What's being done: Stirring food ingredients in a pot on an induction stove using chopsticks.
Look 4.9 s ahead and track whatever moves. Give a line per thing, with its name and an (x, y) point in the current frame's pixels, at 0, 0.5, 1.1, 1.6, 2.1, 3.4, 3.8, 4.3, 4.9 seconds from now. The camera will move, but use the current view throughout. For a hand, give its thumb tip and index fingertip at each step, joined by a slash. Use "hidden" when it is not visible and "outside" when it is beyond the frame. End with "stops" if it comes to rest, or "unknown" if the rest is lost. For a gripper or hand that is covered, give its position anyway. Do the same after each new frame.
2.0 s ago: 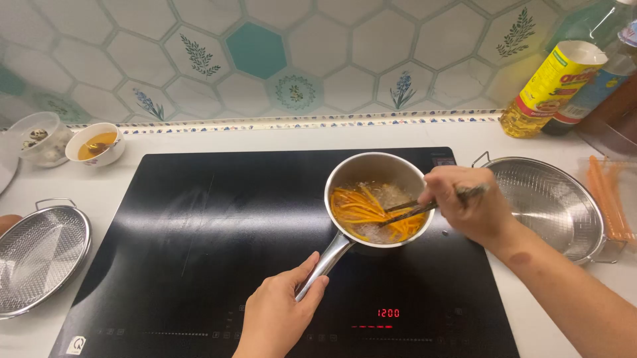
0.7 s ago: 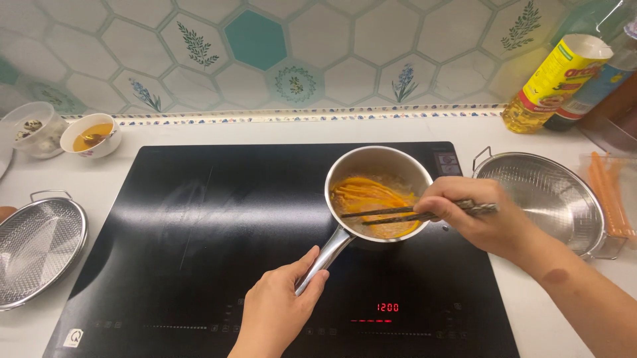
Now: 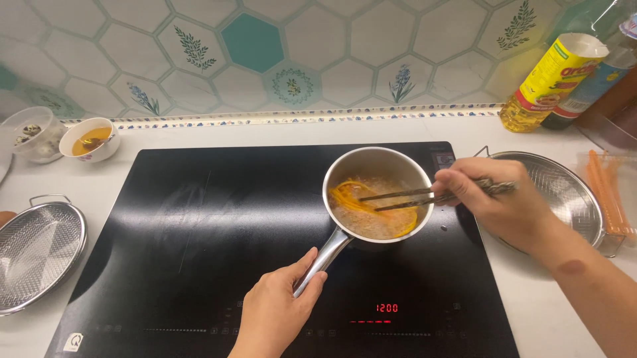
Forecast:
pair of dark chopsticks: (434, 195) (435, 191) (432, 197) (424, 201) (416, 193) (430, 180) (419, 192) stops
right hand: (445, 177)/(438, 188) (442, 179)/(442, 185) (439, 177)/(436, 189) (423, 189)/(421, 193) (423, 180)/(421, 187) (438, 164)/(434, 174) (426, 186)/(425, 189) (423, 192)/(426, 188) (415, 190)/(414, 190)

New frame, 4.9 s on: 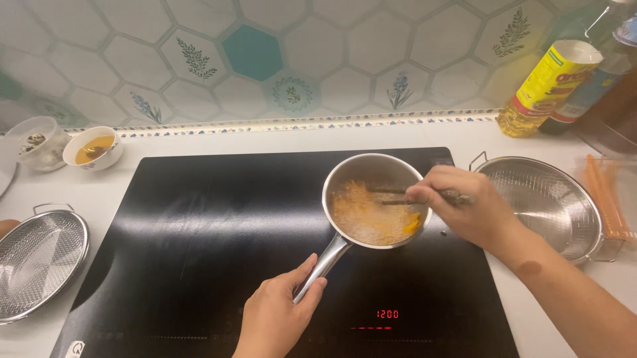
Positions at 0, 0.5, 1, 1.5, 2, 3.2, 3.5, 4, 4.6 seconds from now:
pair of dark chopsticks: (418, 198) (432, 195) (441, 192) (437, 198) (426, 198) (429, 199) (436, 182) (423, 203) (440, 191)
right hand: (415, 193)/(414, 193) (414, 169)/(428, 179) (445, 154)/(439, 181) (436, 170)/(441, 195) (423, 184)/(422, 188) (431, 187)/(431, 190) (435, 173)/(436, 174) (425, 188)/(425, 198) (441, 176)/(439, 184)

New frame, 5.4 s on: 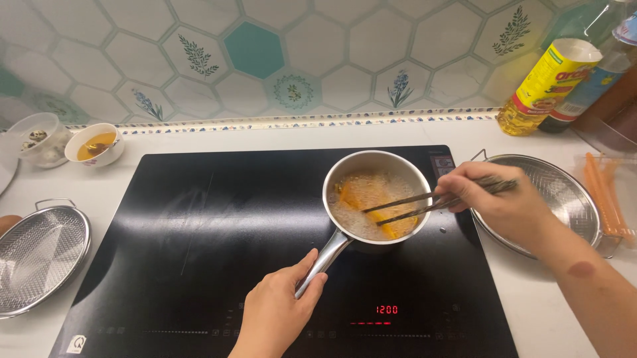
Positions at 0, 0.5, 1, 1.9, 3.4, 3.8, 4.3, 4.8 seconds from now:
pair of dark chopsticks: (438, 199) (455, 187) (427, 212) (462, 186) (435, 209) (438, 213) (442, 216) (417, 219)
left hand: (322, 277)/(312, 251) (322, 277)/(313, 251) (321, 278)/(312, 249) (321, 279)/(313, 252) (383, 326)/(374, 318) (389, 344)/(367, 326) (331, 281)/(317, 244) (330, 278)/(317, 241)
right hand: (450, 181)/(440, 189) (482, 153)/(461, 171) (424, 193)/(424, 208) (502, 146)/(475, 176) (438, 197)/(435, 203) (446, 200)/(438, 206) (440, 202)/(441, 211) (420, 210)/(416, 216)

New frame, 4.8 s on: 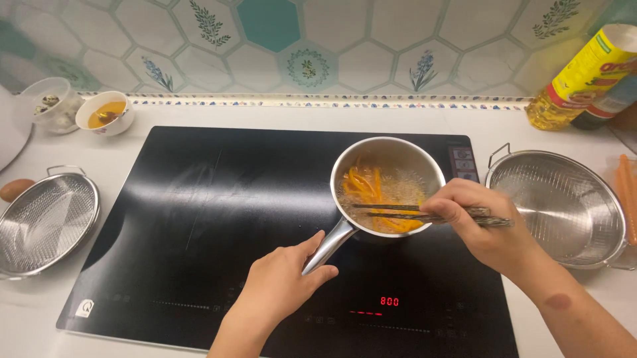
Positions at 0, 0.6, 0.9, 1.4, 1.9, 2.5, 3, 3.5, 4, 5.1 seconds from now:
pair of dark chopsticks: (430, 214) (434, 196) (455, 168) (458, 167) (462, 187) (470, 182) (446, 191) (427, 193) (432, 181) (456, 175)
right hand: (435, 204)/(429, 211) (432, 187)/(433, 190) (466, 149)/(457, 160) (463, 143)/(454, 151) (463, 154)/(457, 179) (475, 158)/(468, 178) (454, 183)/(445, 188) (427, 192)/(428, 190) (430, 178)/(431, 173) (458, 168)/(456, 166)

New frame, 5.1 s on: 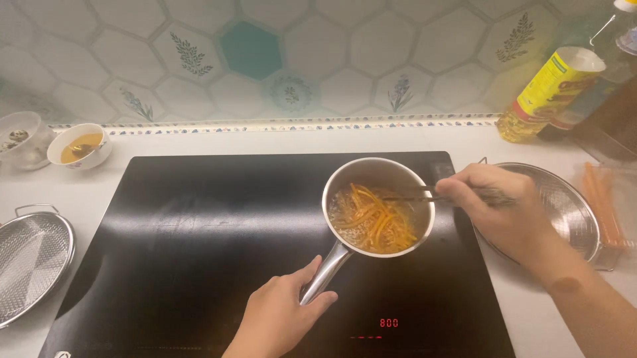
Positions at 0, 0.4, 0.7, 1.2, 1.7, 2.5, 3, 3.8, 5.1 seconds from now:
pair of dark chopsticks: (444, 194) (436, 209) (420, 210) (421, 213) (430, 218) (438, 203) (445, 205) (453, 201) (442, 202)
right hand: (446, 188)/(444, 185) (441, 196)/(438, 204) (421, 207)/(423, 206) (422, 209)/(426, 207) (436, 210)/(435, 213) (456, 177)/(447, 200) (445, 184)/(447, 204) (467, 177)/(455, 193) (434, 197)/(435, 192)

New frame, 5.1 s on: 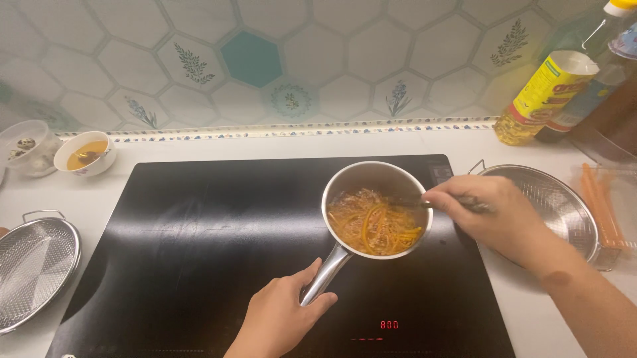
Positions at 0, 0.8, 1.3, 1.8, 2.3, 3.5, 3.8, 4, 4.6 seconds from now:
pair of dark chopsticks: (438, 204) (449, 206) (450, 207) (433, 212) (422, 218) (396, 217) (420, 187) (397, 214) (424, 205)
right hand: (430, 198)/(431, 193) (438, 174)/(442, 195) (445, 188)/(445, 192) (432, 205)/(430, 204) (421, 209)/(418, 209) (399, 207)/(393, 206) (428, 178)/(419, 179) (399, 214)/(393, 209) (430, 197)/(422, 194)

